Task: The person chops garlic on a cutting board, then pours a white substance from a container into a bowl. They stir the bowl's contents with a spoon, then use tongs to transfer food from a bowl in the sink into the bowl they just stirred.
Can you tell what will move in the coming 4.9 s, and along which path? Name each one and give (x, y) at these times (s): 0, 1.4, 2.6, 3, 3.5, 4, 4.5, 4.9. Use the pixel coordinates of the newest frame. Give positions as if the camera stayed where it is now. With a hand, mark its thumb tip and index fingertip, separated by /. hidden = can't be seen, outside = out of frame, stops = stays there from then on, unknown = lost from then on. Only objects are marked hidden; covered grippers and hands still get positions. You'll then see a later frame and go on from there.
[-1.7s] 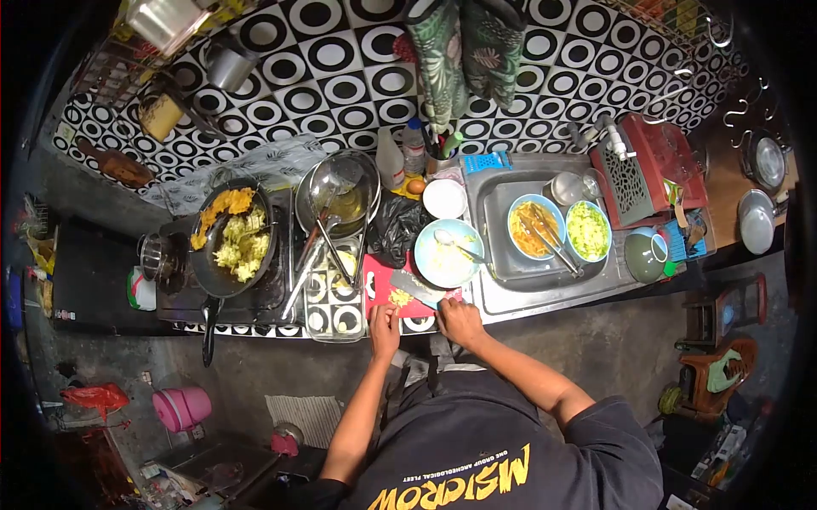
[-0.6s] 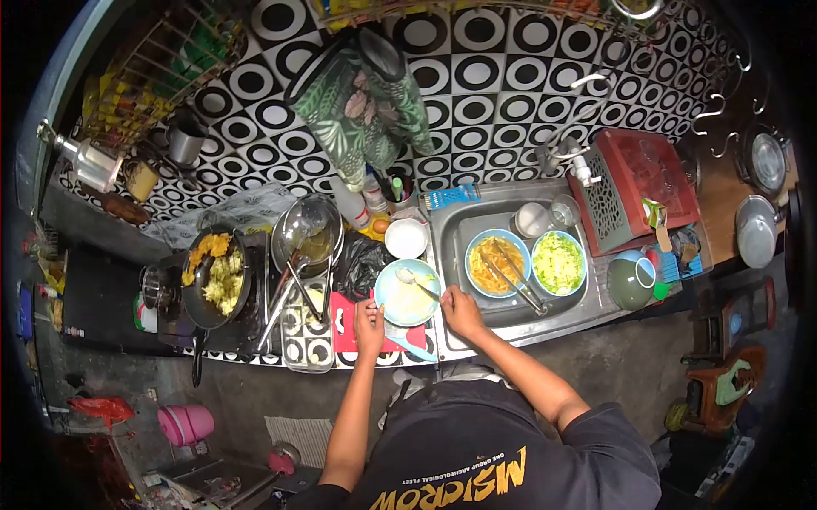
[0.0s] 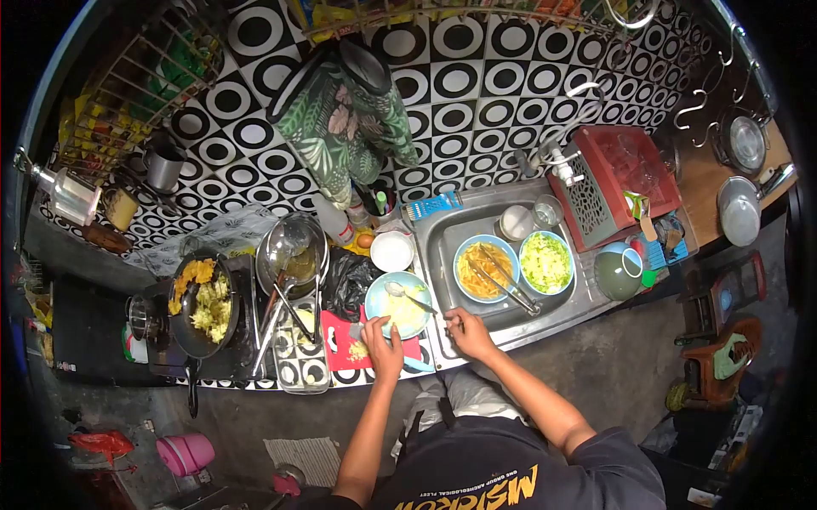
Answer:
glass jar of white powder: (514, 224) (521, 219) (465, 338) (376, 381) (353, 396) (353, 388) (385, 367) (399, 360)
translucent round jar lid: (517, 221) (520, 214) (471, 333) (401, 359) (377, 370) (379, 368) hidden hidden
small metal spoon: hidden hidden hidden (384, 377) (358, 391) (359, 381) (385, 365) (407, 366)
left hand: (394, 328)/(387, 318) (520, 240)/(515, 203) (483, 356)/(446, 319) (400, 389)/(363, 367) (373, 400)/(336, 387) (373, 395)/(337, 378) (397, 381)/(368, 352) (412, 373)/(384, 343)
right hand: (450, 323)/(450, 314) (529, 236)/(527, 202) (482, 361)/(467, 306) (402, 386)/(404, 338) (388, 388)/(384, 350) (393, 367)/(398, 353) (396, 357)/(406, 354) (419, 366)/(420, 361)

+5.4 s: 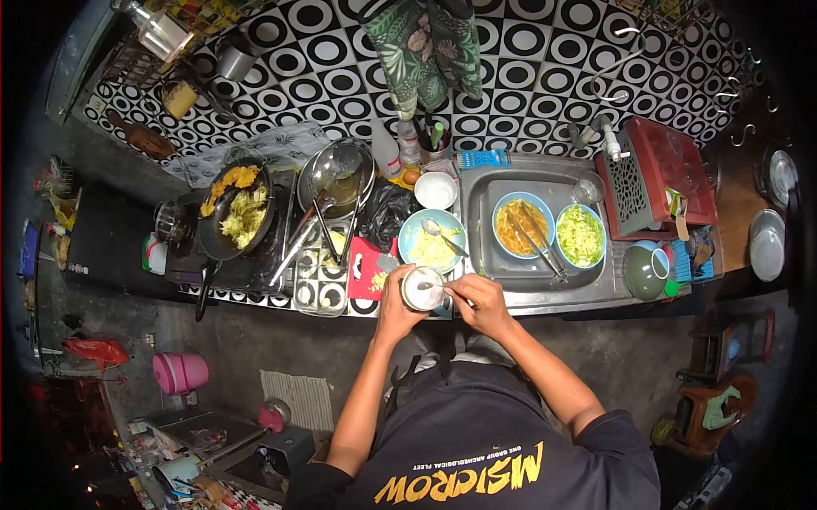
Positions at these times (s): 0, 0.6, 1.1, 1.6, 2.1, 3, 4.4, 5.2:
small metal spoon: (431, 287) (436, 287) (446, 277) (447, 277) (442, 279) (436, 278) (427, 279) (432, 273)
right hand: (453, 294)/(450, 288) (452, 280)/(453, 290) (471, 267)/(471, 282) (469, 271)/(467, 285) (459, 283)/(457, 280) (450, 286)/(446, 279) (446, 276)/(445, 276) (452, 271)/(451, 271)

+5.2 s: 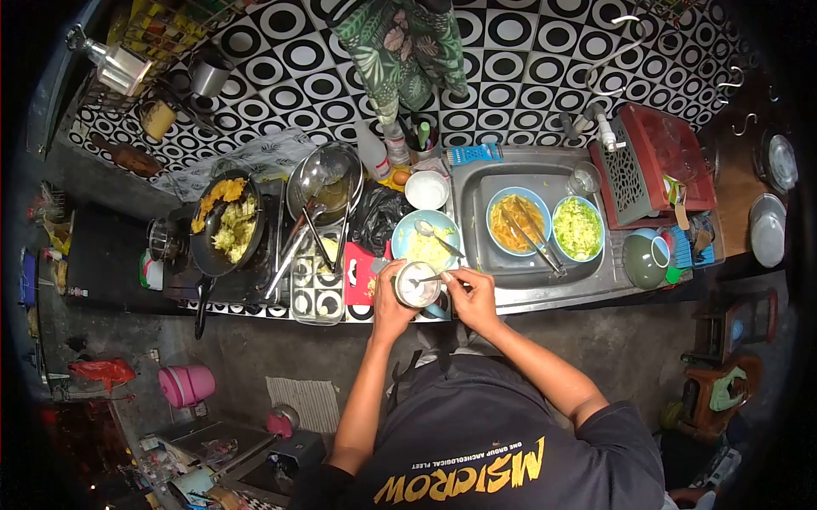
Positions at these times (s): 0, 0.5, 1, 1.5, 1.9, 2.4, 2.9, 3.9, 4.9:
glass jar of white powder: (417, 284) (418, 285) (403, 281) (399, 282) (403, 283) (409, 281) (410, 280) (404, 277) (396, 276)
small metal spoon: (426, 279) (427, 278) (442, 261) (443, 255) (434, 260) (420, 274) (418, 276) (431, 267) (438, 256)
left hand: (428, 297)/(402, 265) (428, 297)/(401, 265) (417, 294)/(385, 266) (414, 297)/(381, 270) (417, 299)/(388, 268) (420, 296)/(394, 262) (420, 295)/(394, 262) (418, 291)/(387, 262) (412, 289)/(380, 261)
right hand: (447, 277)/(446, 277) (450, 275)/(449, 276) (472, 254)/(468, 265) (474, 247)/(470, 260) (459, 251)/(455, 261) (433, 275)/(434, 274) (439, 268)/(439, 275) (455, 256)/(452, 267) (467, 245)/(464, 257)

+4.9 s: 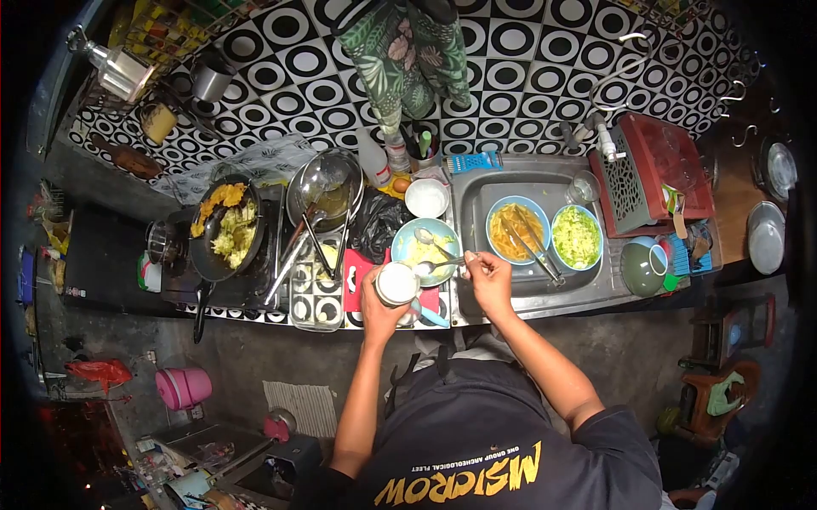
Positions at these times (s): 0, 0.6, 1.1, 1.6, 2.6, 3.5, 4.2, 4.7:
small metal spoon: (438, 265) (443, 257) (429, 269) (424, 278) (436, 261) (434, 256) (415, 276) (414, 280)
right hand: (468, 255)/(464, 266) (471, 250)/(468, 262) (449, 262)/(447, 268) (445, 268)/(444, 273) (467, 252)/(463, 260) (448, 271)/(447, 266) (440, 277)/(438, 273) (428, 285)/(426, 281)

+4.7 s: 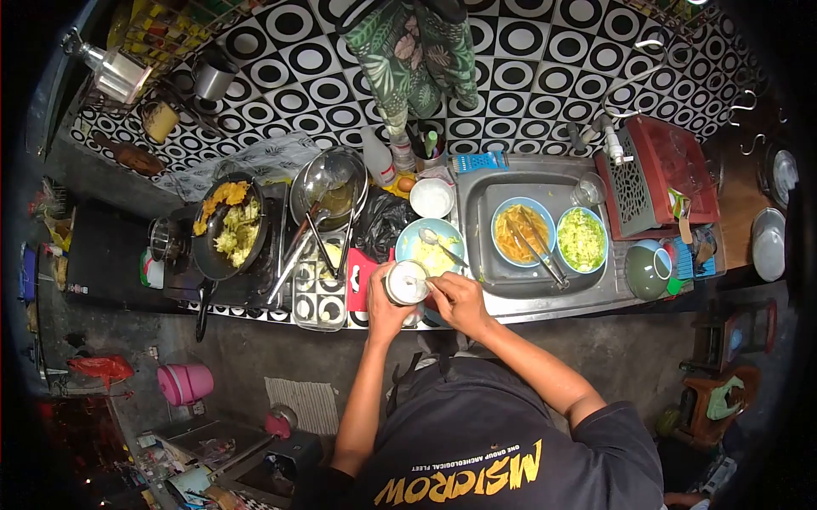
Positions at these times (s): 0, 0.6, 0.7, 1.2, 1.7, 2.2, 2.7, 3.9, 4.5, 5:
glass jar of white powder: (407, 283) (404, 282) (403, 282) (401, 284) (401, 283) (399, 283) (400, 282) (419, 290) (379, 324) (369, 338)
small metal spoon: (419, 282) (427, 275) (430, 272) (442, 261) (444, 259) (445, 256) (443, 259) (430, 291) (387, 321) (376, 336)
left hand: (419, 298)/(390, 268) (417, 296)/(388, 266) (417, 296)/(387, 266) (416, 298)/(384, 270) (419, 296)/(385, 270) (418, 296)/(383, 270) (419, 296)/(384, 270) (440, 304)/(403, 273) (401, 333)/(363, 312) (389, 346)/(353, 329)
right hand: (432, 287)/(430, 284) (449, 270)/(448, 274) (453, 267)/(450, 274) (474, 252)/(469, 262) (473, 253)/(468, 262) (464, 262)/(462, 256) (458, 278)/(450, 266) (440, 292)/(438, 286) (412, 303)/(408, 290) (411, 322)/(395, 296)

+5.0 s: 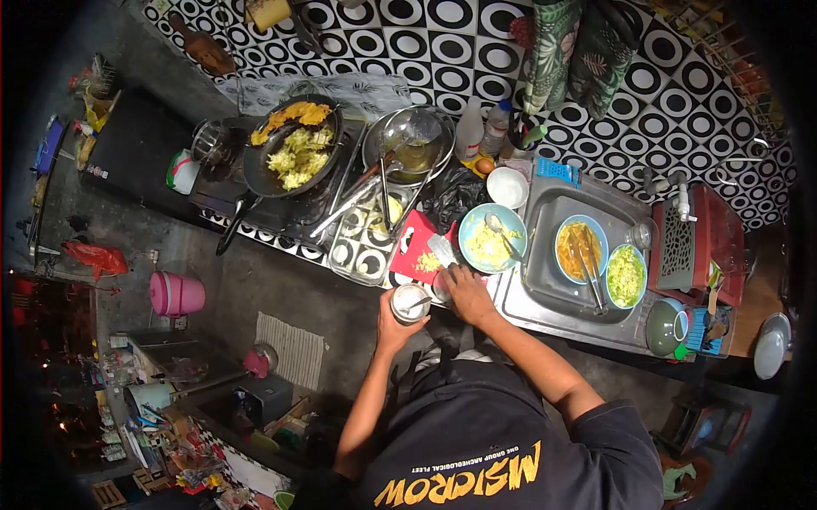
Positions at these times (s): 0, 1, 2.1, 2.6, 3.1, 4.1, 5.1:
glass jar of white powder: (410, 303) (453, 281) (564, 270) (624, 227) (608, 210) (614, 218) (614, 218)
translucent round jar lid: (443, 286) (462, 274) (571, 264) (631, 219) (612, 204) (618, 216) (618, 216)
metal tablespoon: (500, 233) (500, 233) (500, 233) (500, 233) (500, 233) (500, 233) (499, 252)
left hand: (427, 318)/(396, 289) (465, 302)/(445, 255) (572, 303)/(555, 238) (616, 209)/(612, 198) (605, 194)/(595, 189) (511, 230)/(510, 224) (464, 232)/(459, 231)
right hand: (452, 301)/(446, 269) (456, 301)/(462, 251) (573, 277)/(574, 250) (638, 220)/(626, 214) (620, 196)/(615, 200) (582, 253)/(581, 242) (527, 268)/(523, 260)

